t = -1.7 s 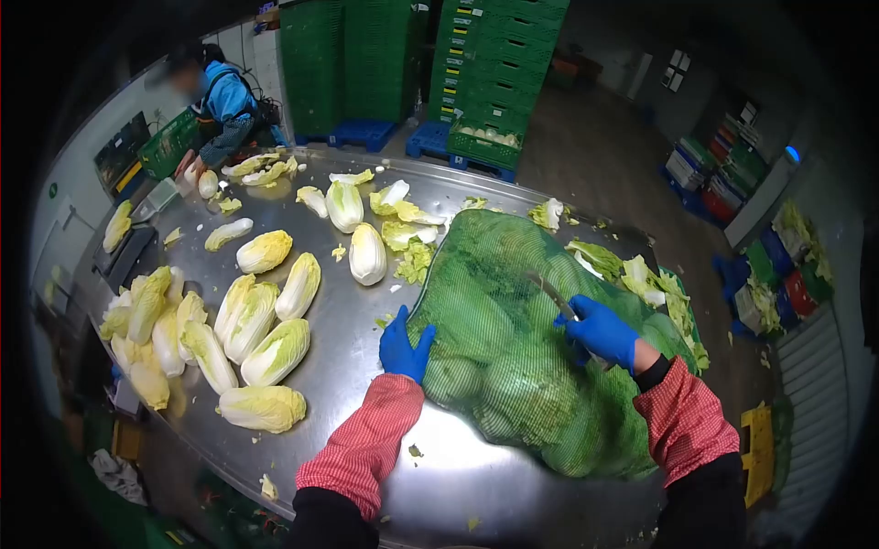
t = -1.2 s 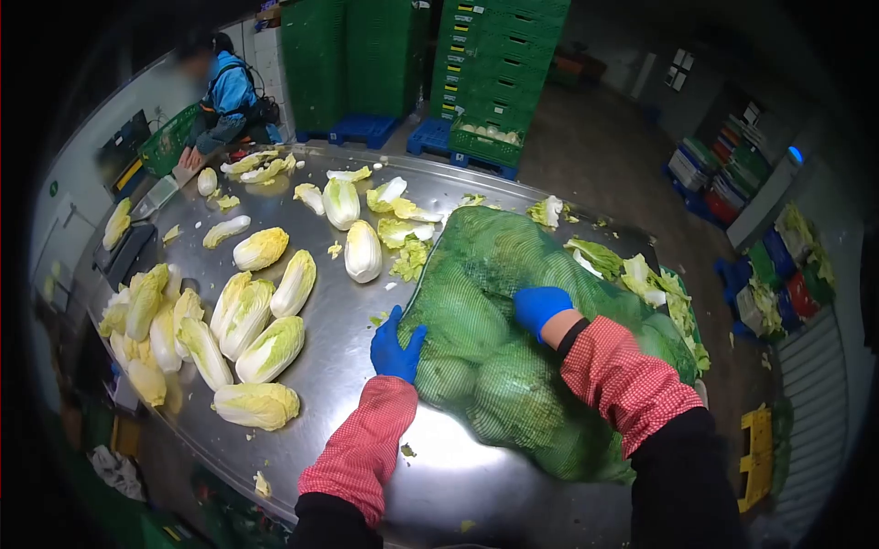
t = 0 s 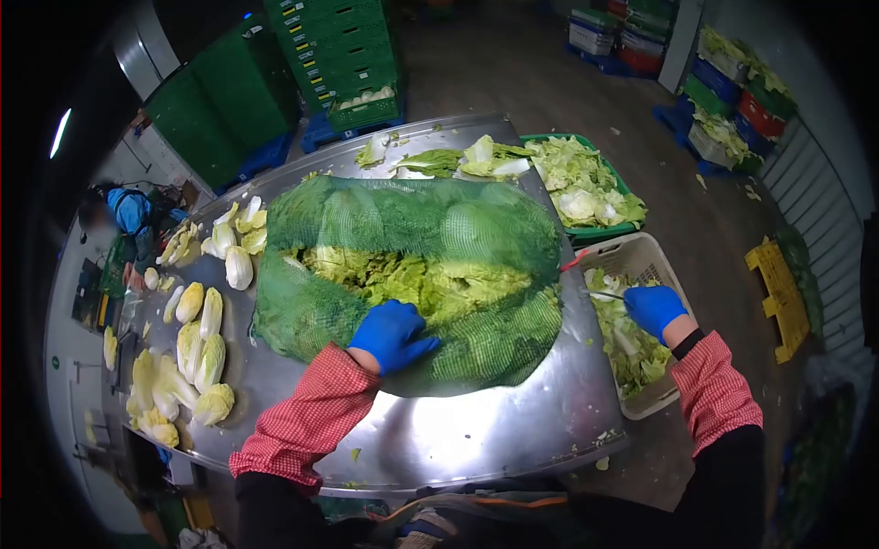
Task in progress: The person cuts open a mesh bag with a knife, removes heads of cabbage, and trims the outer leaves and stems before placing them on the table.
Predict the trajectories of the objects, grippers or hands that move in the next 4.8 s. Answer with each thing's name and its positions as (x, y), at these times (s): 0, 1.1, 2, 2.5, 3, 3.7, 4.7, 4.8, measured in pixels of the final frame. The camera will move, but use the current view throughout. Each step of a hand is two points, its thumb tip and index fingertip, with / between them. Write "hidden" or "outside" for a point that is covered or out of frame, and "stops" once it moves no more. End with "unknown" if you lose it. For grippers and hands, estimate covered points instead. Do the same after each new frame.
knife: (614, 296) (598, 348) hidden hidden hidden (477, 372) (484, 379) (493, 380)
green mesh bag: (409, 281) (403, 294) (398, 263) (393, 245) (386, 251) (397, 254) stops
large napa cabbage: (405, 284) (405, 284) (405, 284) (405, 284) (405, 284) (405, 284) (406, 368) (405, 369)
left hand: (435, 340)/(415, 331) (379, 451)/(368, 446) (376, 338)/(346, 289) (396, 309)/(371, 235) (384, 373)/(372, 368) (359, 266)/(357, 249) (423, 367)/(380, 343) (426, 384)/(394, 350)
right hand: (629, 304)/(630, 306) (614, 363)/(616, 365) (531, 338)/(543, 324) (506, 305)/(513, 299) (461, 361)/(460, 358) (484, 397)/(486, 398) (488, 409)/(480, 394) (495, 411)/(486, 395)

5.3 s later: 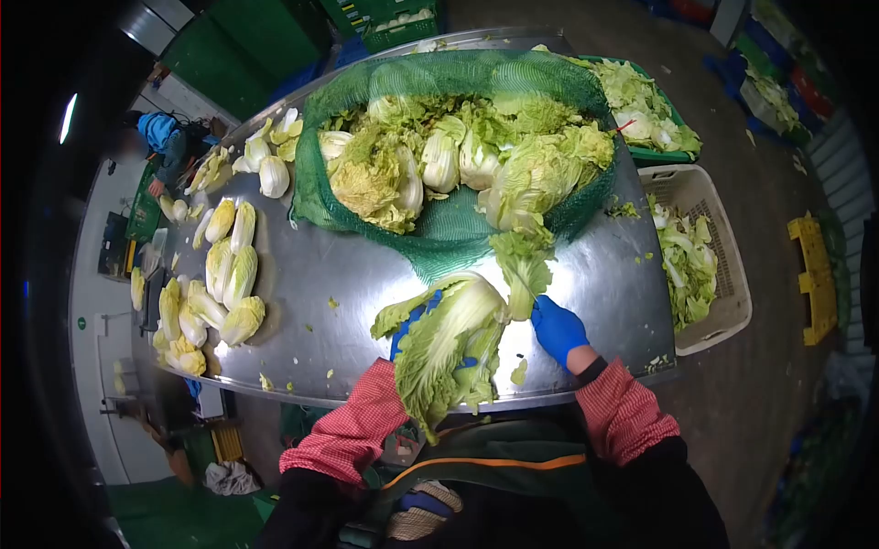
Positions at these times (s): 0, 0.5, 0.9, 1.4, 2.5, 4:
knife: hidden hidden hidden hidden (539, 267) (574, 244)
large napa cabbage: (450, 343) (438, 334) (439, 328) (489, 326) (494, 322) (465, 358)
left hand: (454, 322)/(463, 304) (450, 319)/(463, 303) (434, 330)/(449, 318) (450, 303)/(452, 285) (517, 326)/(476, 309) (434, 330)/(469, 322)
right hand: (533, 312)/(537, 309) (512, 321)/(513, 316) (513, 306)/(517, 304) (547, 315)/(555, 312) (540, 290)/(543, 287) (564, 283)/(567, 275)

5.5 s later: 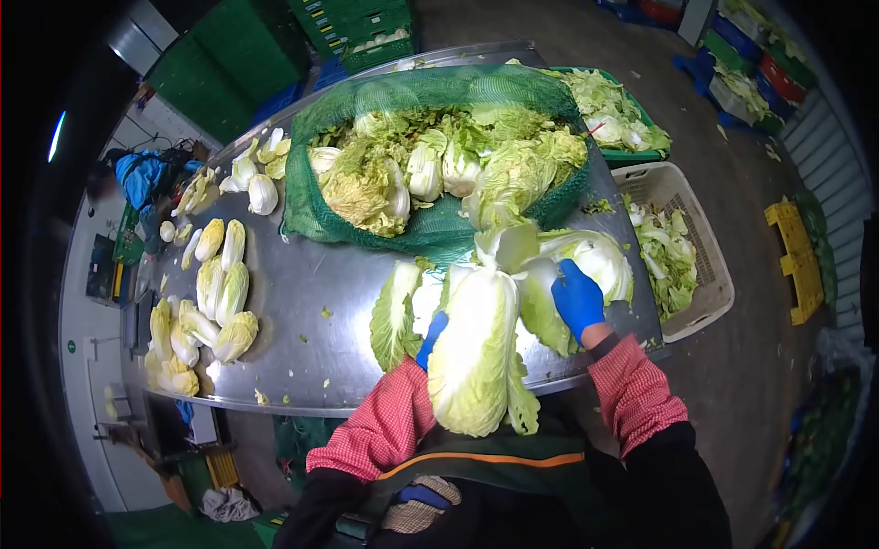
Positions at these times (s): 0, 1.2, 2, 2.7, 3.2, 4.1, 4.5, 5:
knife: (556, 268) (526, 262) (536, 262) (544, 262) (522, 246) (545, 234) (521, 245) (539, 267)
large napa cabbage: (475, 347) (482, 305) (462, 324) (483, 323) (491, 308) (485, 314) (490, 312) (479, 328)
left hand: (445, 309)/(483, 298) (475, 295)/(471, 265) (430, 275)/(474, 269) (477, 297)/(490, 293) (465, 279)/(483, 272) (456, 265)/(494, 265) (469, 267)/(487, 267) (490, 313)/(481, 275)
right hand: (557, 279)/(559, 266) (515, 299)/(529, 261) (558, 283)/(565, 257) (546, 276)/(546, 263) (509, 291)/(515, 267) (537, 272)/(541, 265) (502, 286)/(519, 265) (549, 291)/(553, 271)

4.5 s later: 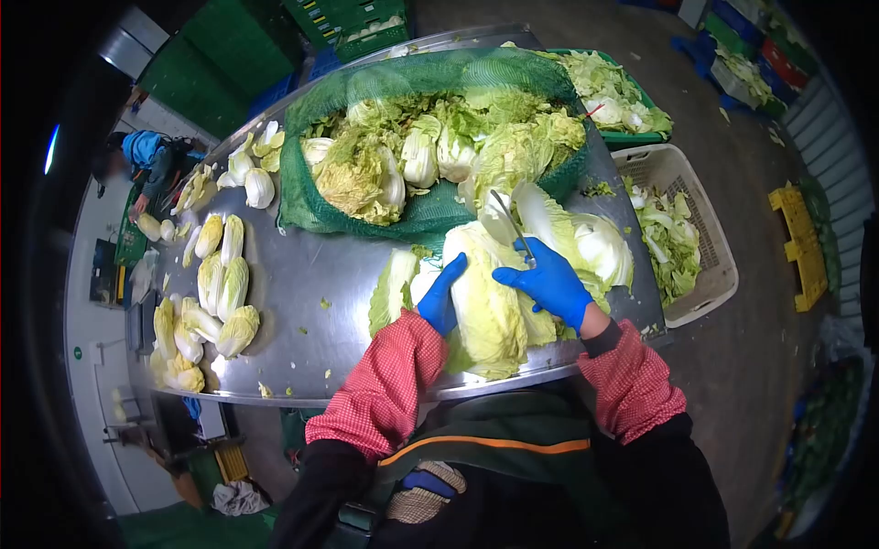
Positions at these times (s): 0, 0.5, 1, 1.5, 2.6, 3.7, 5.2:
knife: (516, 231) (535, 254) (537, 257) (525, 216) hidden (583, 246) (501, 238)
large napa cabbage: (486, 299) (475, 315) (490, 330) (488, 287) (261, 291) stops
napa cabbage: (505, 161) (505, 161) (505, 161) (505, 161) (505, 161) (471, 245) (452, 277)
pile of outer cabbage leaves: (574, 254) (574, 254) (574, 254) (574, 254) (542, 277) (668, 238) (668, 238)
left hand: (463, 254)/(483, 253) (486, 301)/(477, 262) (509, 326)/(502, 275) (453, 236)/(490, 237) (452, 275)/(435, 253) (469, 268)/(453, 263) (456, 290)/(426, 256)
right hand: (497, 274)/(515, 251) (545, 277)/(550, 257) (562, 274)/(562, 273) (513, 255)/(509, 246) (456, 348)/(455, 309) (589, 273)/(590, 258) (510, 258)/(514, 263)

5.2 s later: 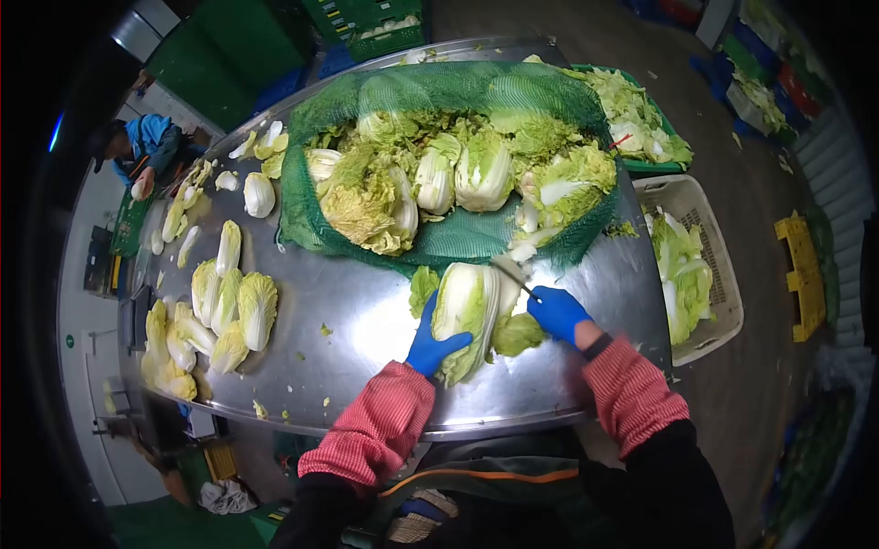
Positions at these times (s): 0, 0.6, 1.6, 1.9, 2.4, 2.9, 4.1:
knife: (519, 281) (564, 297) (528, 297) (540, 299) (557, 314) (547, 303) (550, 305)
napa cabbage: (464, 318) (478, 324) (498, 338) (504, 341) (449, 330) (452, 338) (469, 342)
left hand: (470, 339)/(438, 295) (444, 309)/(484, 305) (517, 359)/(485, 289) (505, 354)/(485, 299) (401, 303)/(457, 280) (404, 312)/(453, 295) (424, 308)/(472, 294)
right hand: (528, 304)/(531, 308) (540, 323)/(564, 285) (506, 347)/(522, 298) (526, 346)/(526, 317) (539, 338)/(550, 302) (545, 336)/(552, 306) (552, 357)/(544, 352)

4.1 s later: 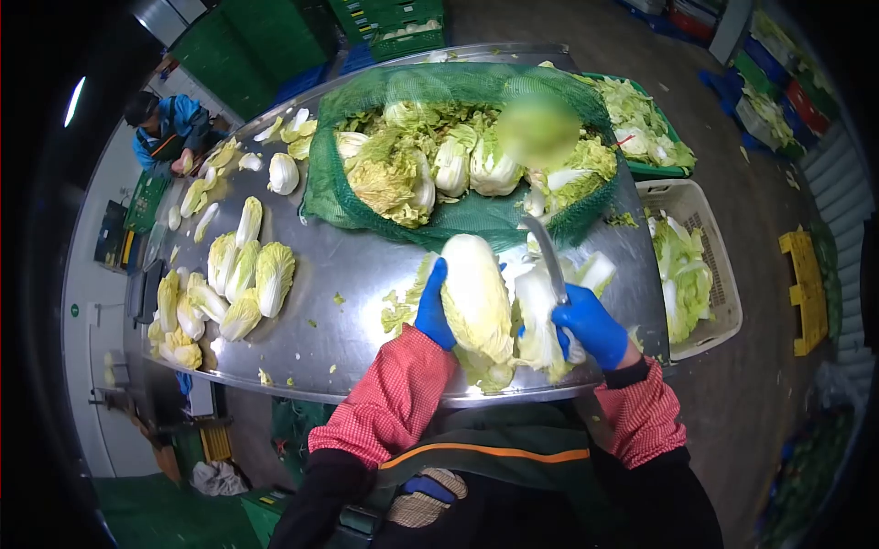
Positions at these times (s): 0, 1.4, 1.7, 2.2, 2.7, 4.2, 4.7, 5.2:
knife: (551, 264) (512, 258) (567, 246) (547, 247) (537, 253) (458, 271) (407, 270) (389, 275)
napa cabbage: (477, 298) (491, 301) (486, 305) (514, 283) (514, 305) (446, 307) (397, 315) (373, 324)
left hand: (439, 260)/(482, 255) (478, 269)/(479, 257) (446, 259)/(504, 266) (434, 248)/(492, 249) (496, 262)/(512, 260) (412, 275)/(452, 268) (366, 281)/(398, 276) (360, 301)/(377, 283)
right hand: (552, 311)/(545, 308) (513, 301)/(519, 258) (558, 290)/(549, 274) (535, 288)/(529, 272) (532, 297)/(535, 266) (453, 311)/(465, 275) (419, 313)/(416, 272) (386, 322)/(397, 277)

